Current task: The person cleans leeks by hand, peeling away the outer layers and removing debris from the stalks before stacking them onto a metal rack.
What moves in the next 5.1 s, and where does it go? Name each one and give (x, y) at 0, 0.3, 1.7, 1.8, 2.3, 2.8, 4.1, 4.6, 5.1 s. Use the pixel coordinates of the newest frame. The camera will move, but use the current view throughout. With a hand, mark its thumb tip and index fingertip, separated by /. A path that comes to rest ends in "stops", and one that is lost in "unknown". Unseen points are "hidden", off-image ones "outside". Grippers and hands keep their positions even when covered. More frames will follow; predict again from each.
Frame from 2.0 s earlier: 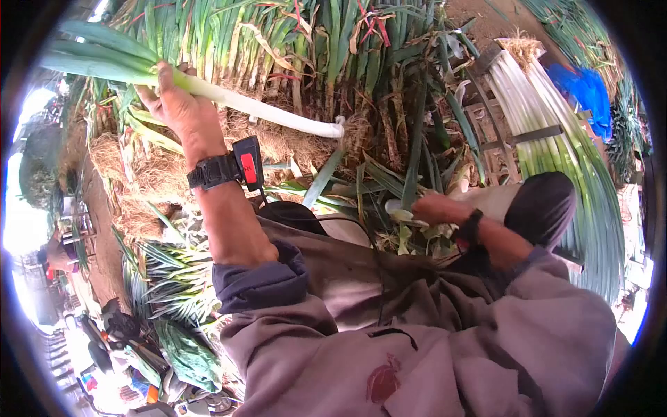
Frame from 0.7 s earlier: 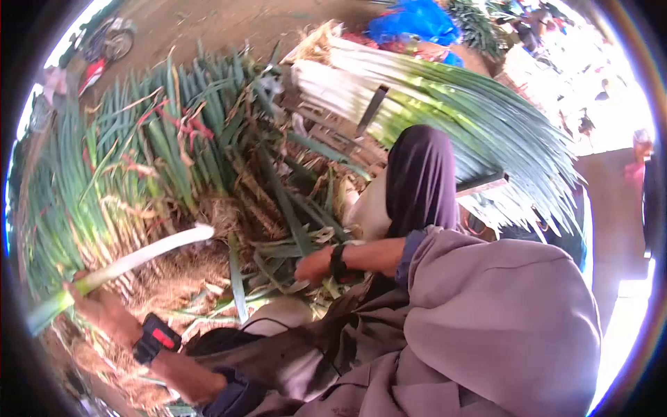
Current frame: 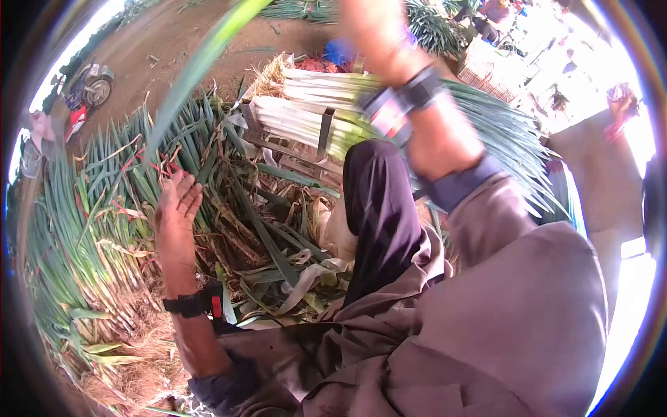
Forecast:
leek with white stalk and green leaves: (235, 21) hidden (363, 119) (362, 115) (382, 114) (334, 116) hidden hidden hidden
leek with white stalk and green leaves: hidden hidden hidden hidden hidden hidden (169, 155) (144, 261) (118, 265)
left hand: (161, 186)/(178, 174) (201, 174)/(206, 171) (297, 91)/(293, 92) (297, 90)/(292, 90) (296, 102)/(292, 98) (183, 125)/(185, 119) (124, 233)/(129, 227) (109, 254)/(121, 232) (102, 263)/(104, 249)
right hand: outside (383, 27)/(386, 16) (379, 135)/(382, 119) (378, 134)/(381, 118) (429, 127)/(429, 110) (309, 106)/(308, 86) (182, 147)/(175, 156) (205, 290)/(203, 278) (137, 261)/(147, 264)

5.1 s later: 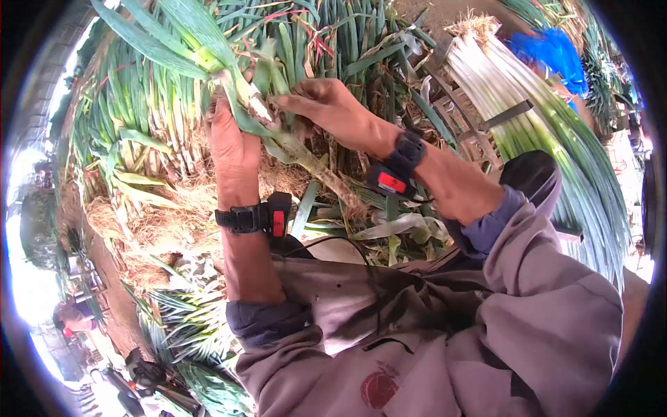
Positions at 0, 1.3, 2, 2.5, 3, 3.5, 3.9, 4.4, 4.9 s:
leek with white stalk and green leaves: (245, 96) (232, 111) (262, 108) (249, 102) (197, 116) (252, 91) (227, 111) (190, 118) (243, 94)
left hand: (221, 84)/(232, 70) (190, 97)/(213, 76) (229, 88)/(239, 75) (232, 83)/(235, 80) (188, 111)/(188, 108) (246, 83)/(235, 74) (231, 102)/(212, 88) (167, 107)/(163, 101) (236, 77)/(217, 63)
right hand: (283, 104)/(287, 114) (341, 150)/(344, 145) (260, 100)/(263, 86) (273, 107)/(279, 101) (337, 168)/(329, 136) (288, 107)/(289, 101) (312, 126)/(296, 119) (407, 206)/(403, 206) (275, 108)/(279, 107)

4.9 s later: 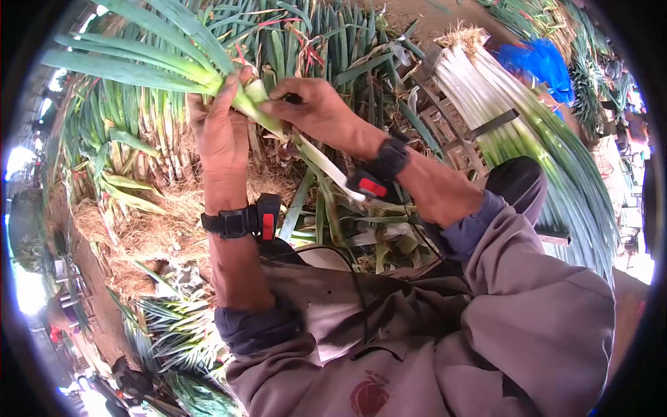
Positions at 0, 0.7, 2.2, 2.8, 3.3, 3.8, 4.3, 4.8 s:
leek with white stalk and green leaves: (238, 98) (212, 111) (208, 109) (189, 124) (199, 131) (168, 166) (189, 172) (176, 146)
left hand: (232, 80)/(213, 66) (194, 83)/(183, 79) (185, 91)/(186, 85) (151, 104)/(157, 101) (161, 117)/(160, 117) (123, 160)/(129, 155) (163, 157)/(157, 152) (164, 145)/(161, 146)
right hand: (269, 113)/(272, 113) (381, 217)/(384, 210) (268, 151)/(266, 138) (297, 156)/(296, 153) (377, 225)/(373, 219) (330, 172)/(326, 154) (359, 225)/(358, 234) (375, 215)/(362, 192)

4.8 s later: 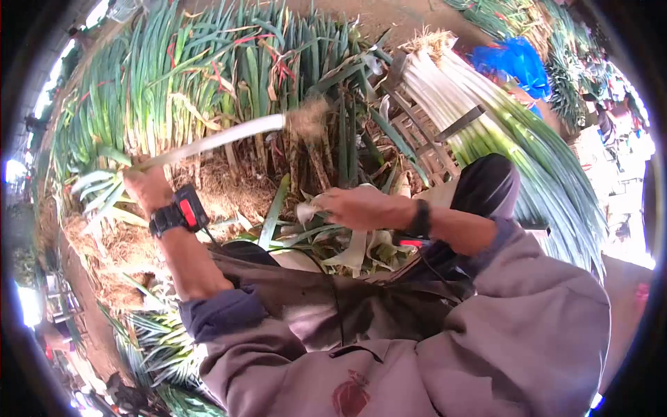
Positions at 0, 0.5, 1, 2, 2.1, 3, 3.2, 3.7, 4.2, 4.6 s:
leek with white stalk and green leaves: (156, 161) (153, 165) (183, 117) (555, 70) (573, 77) (534, 104) (527, 108) (522, 106) (518, 108) (531, 117)
left hand: (145, 160)/(143, 160) (146, 162)/(139, 158) (143, 125)/(158, 115) unknown
right hand: (337, 218)/(325, 197) (274, 157)/(267, 165) (305, 201)/(289, 179) unknown

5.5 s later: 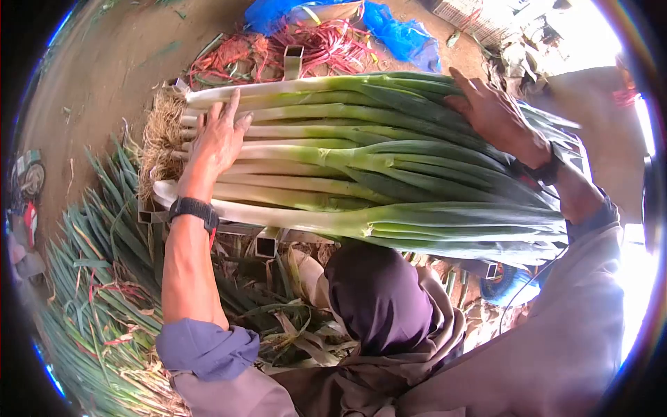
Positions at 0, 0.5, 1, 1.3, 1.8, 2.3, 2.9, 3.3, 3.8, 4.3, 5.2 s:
leek with white stalk and green leaves: (354, 82) (333, 87) hidden hidden hidden hidden hidden hidden hidden hidden hidden
leek with curved white stalk: hidden hidden hidden hidden (175, 339) (197, 375) outside outside outside outside outside
left hand: (246, 120)/(235, 89) (210, 132)/(188, 101) (148, 411)/(145, 396) outside outside outside outside outside outside outside outside
right hand: (450, 101)/(455, 69) (454, 102)/(452, 74) (135, 338)/(128, 273) (164, 374)/(172, 362) (189, 356)/(187, 339) (212, 386)/(212, 375) outside outside (274, 343)/(264, 335) outside/(176, 416) (236, 403)/(224, 392)

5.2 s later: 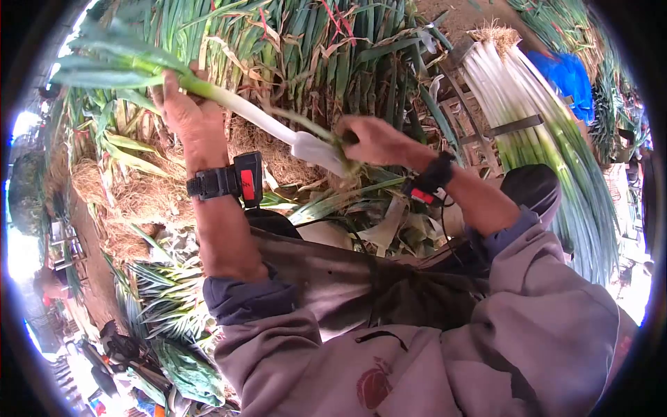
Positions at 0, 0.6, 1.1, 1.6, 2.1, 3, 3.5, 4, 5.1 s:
leek with curved white stalk: (198, 87) (180, 117) (177, 127) (179, 116) (174, 140) (296, 37) (299, 59) (157, 98) (217, 62)
left hand: (171, 69)/(163, 70) (151, 97)/(143, 106) (153, 119)/(149, 119) (170, 115)/(171, 111) (165, 119)/(162, 117) (266, 31)/(279, 21) (291, 54)/(274, 16) (145, 80)/(123, 82) (208, 40)/(194, 40)
right hand: (347, 154)/(344, 137) (309, 174)/(304, 162) (391, 178)/(390, 164) (298, 153)/(287, 130) (427, 225)/(421, 208) (306, 51)/(314, 36) (340, 86)/(338, 52) (405, 188)/(407, 174) (320, 168)/(320, 162)

